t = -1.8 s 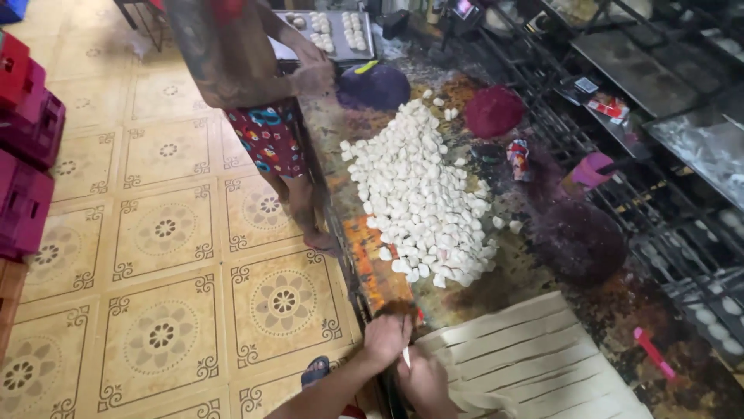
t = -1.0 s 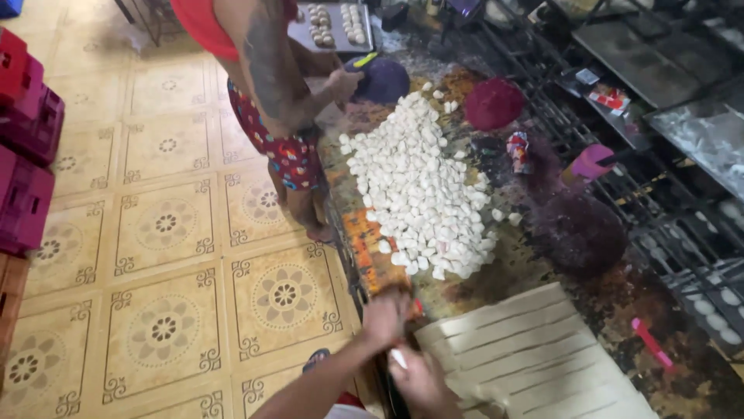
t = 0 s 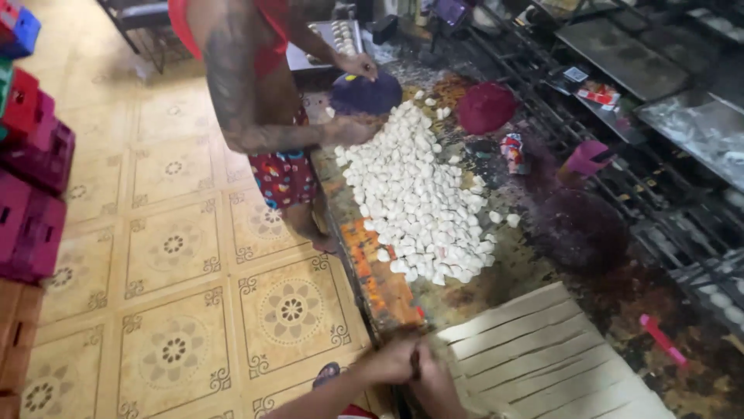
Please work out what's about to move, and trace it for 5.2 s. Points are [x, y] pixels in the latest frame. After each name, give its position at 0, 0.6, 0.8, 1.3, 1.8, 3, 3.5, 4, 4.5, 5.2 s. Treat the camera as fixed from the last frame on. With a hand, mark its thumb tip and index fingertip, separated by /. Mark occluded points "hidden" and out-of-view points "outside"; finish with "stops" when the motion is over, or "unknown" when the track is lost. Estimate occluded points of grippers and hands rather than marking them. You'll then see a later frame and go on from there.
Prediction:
pale dough strip: [448, 363] [433, 337] [434, 347] [420, 336] [426, 348] [433, 347] [428, 333] [436, 354] [423, 343] [413, 357]
left hand: [418, 357]/[423, 355] [420, 311]/[416, 299] [408, 349]/[402, 357] [411, 307]/[408, 299] [407, 312]/[403, 326] [412, 343]/[406, 355] [420, 333]/[421, 315] [414, 352]/[409, 367] [425, 298]/[420, 280] [415, 297]/[411, 311]
right hand: [408, 367]/[415, 341] [411, 345]/[420, 330] [402, 356]/[407, 349] [404, 341]/[415, 325] [395, 355]/[398, 354] [400, 368]/[413, 339] [412, 347]/[420, 324] [408, 376]/[412, 355] [420, 348]/[425, 342] [407, 357]/[412, 364]

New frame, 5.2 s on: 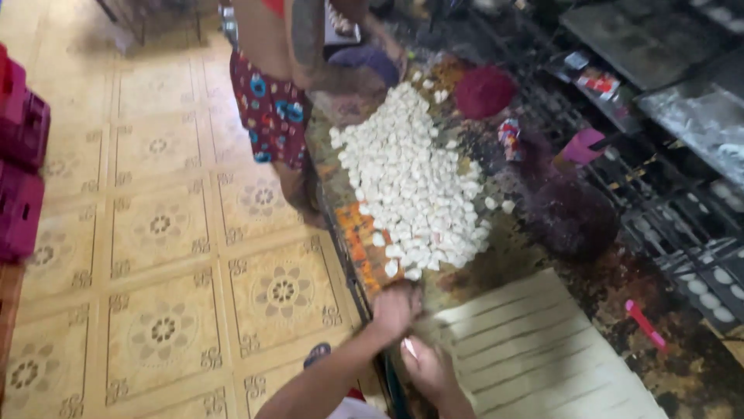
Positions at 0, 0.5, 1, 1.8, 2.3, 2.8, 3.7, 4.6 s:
pale dough strip: [413, 347] [434, 334] [433, 333] [422, 361] [426, 347] [406, 358] [428, 336] [436, 336]
left hand: [414, 288]/[410, 302] [423, 331]/[415, 352] [450, 312]/[442, 292] [417, 313]/[418, 331] [421, 345]/[423, 350] [417, 294]/[414, 287] [436, 292]/[426, 264] [432, 330]/[435, 315]
right hand: [407, 347]/[412, 354] [411, 358]/[416, 337] [426, 336]/[438, 320] [410, 365]/[413, 363] [414, 365]/[424, 346] [407, 363]/[410, 352] [426, 337]/[427, 328] [432, 343]/[428, 334]

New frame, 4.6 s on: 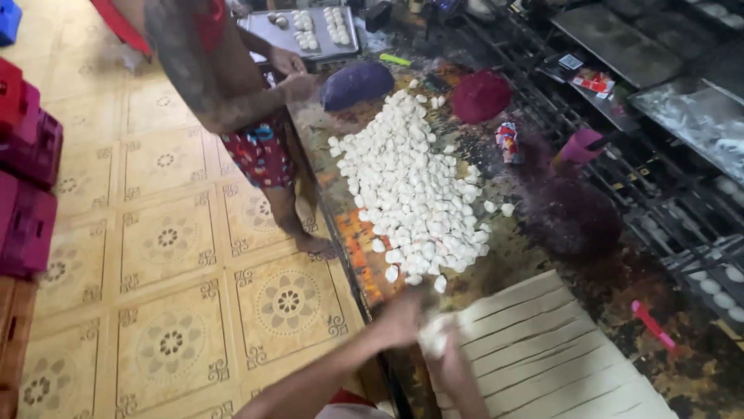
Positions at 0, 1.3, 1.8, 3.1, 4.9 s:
pale dough strip: [435, 335] [418, 348] [413, 346] hidden hidden
long pale dough strip: [501, 299] [501, 299] [501, 299] [501, 299] [437, 267]
left hand: [429, 329]/[432, 314] [419, 325]/[408, 342] [416, 352]/[415, 361] [382, 324]/[359, 339] [408, 260]/[413, 254]
right hand: [432, 343]/[428, 335] [401, 354]/[406, 355] [404, 372]/[409, 358] [366, 355]/[378, 349] unknown

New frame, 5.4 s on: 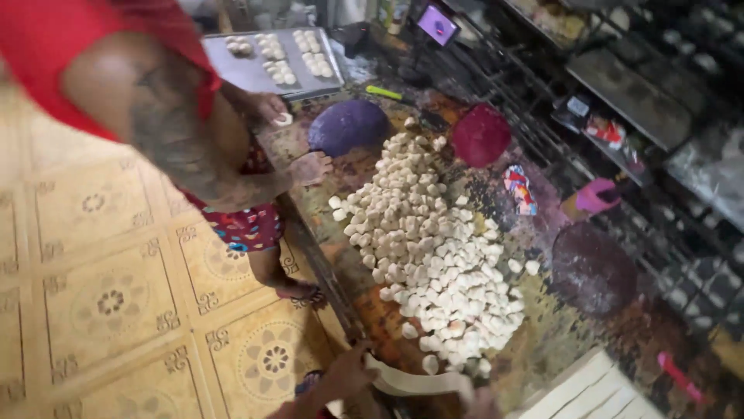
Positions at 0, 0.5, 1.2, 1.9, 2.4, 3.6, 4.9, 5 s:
long pale dough strip: [421, 383] [454, 418] outside [484, 416] outside outside outside outside
left hand: [378, 372]/[375, 358] [397, 373]/[387, 392] [395, 331]/[388, 300] [390, 325]/[380, 321] [396, 366]/[387, 392] [412, 384]/[416, 385] [409, 339]/[406, 317] [411, 379]/[414, 369]

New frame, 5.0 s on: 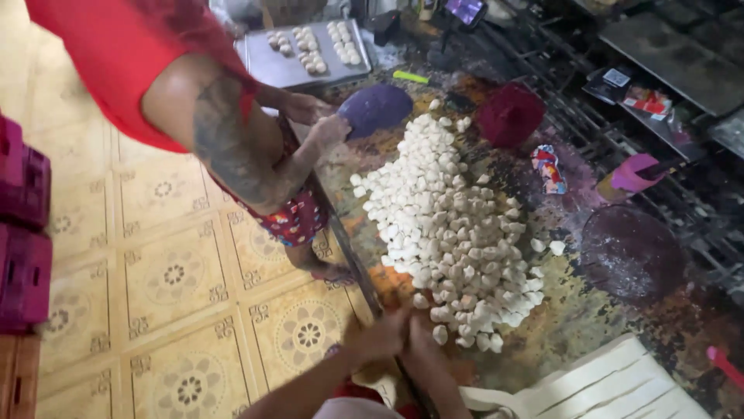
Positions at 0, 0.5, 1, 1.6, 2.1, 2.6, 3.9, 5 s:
long pale dough strip: [486, 397] [470, 384] [473, 393] [474, 400] [487, 405] [476, 395] [480, 409] [489, 408]
left hand: [403, 332]/[407, 324] [402, 280]/[394, 279] [408, 321]/[396, 341] [409, 338]/[399, 356] [412, 313]/[419, 288] [405, 296]/[401, 298] [422, 328]/[409, 347] [414, 329]/[424, 311]
right hand: [405, 339]/[409, 329] [390, 342]/[395, 345] [400, 349]/[403, 347] [399, 354]/[402, 344] [416, 333]/[414, 316] [393, 337]/[403, 349] [407, 355]/[414, 348] [410, 348]/[423, 326]

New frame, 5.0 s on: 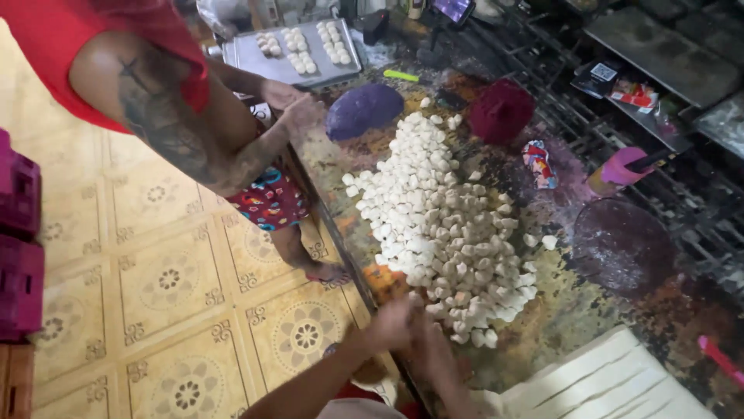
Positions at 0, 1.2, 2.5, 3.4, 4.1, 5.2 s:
long pale dough strip: [484, 400] [462, 385] [422, 333] stops
left hand: [408, 324]/[417, 306] [412, 304]/[403, 320] [418, 329]/[404, 343] [424, 317]/[411, 337] [422, 331]/[412, 345] [423, 316]/[413, 328]
right hand: [404, 343]/[418, 321] [402, 344]/[408, 336] [407, 351]/[416, 344] [408, 344]/[416, 345] [410, 354]/[423, 341] [408, 352]/[421, 353]

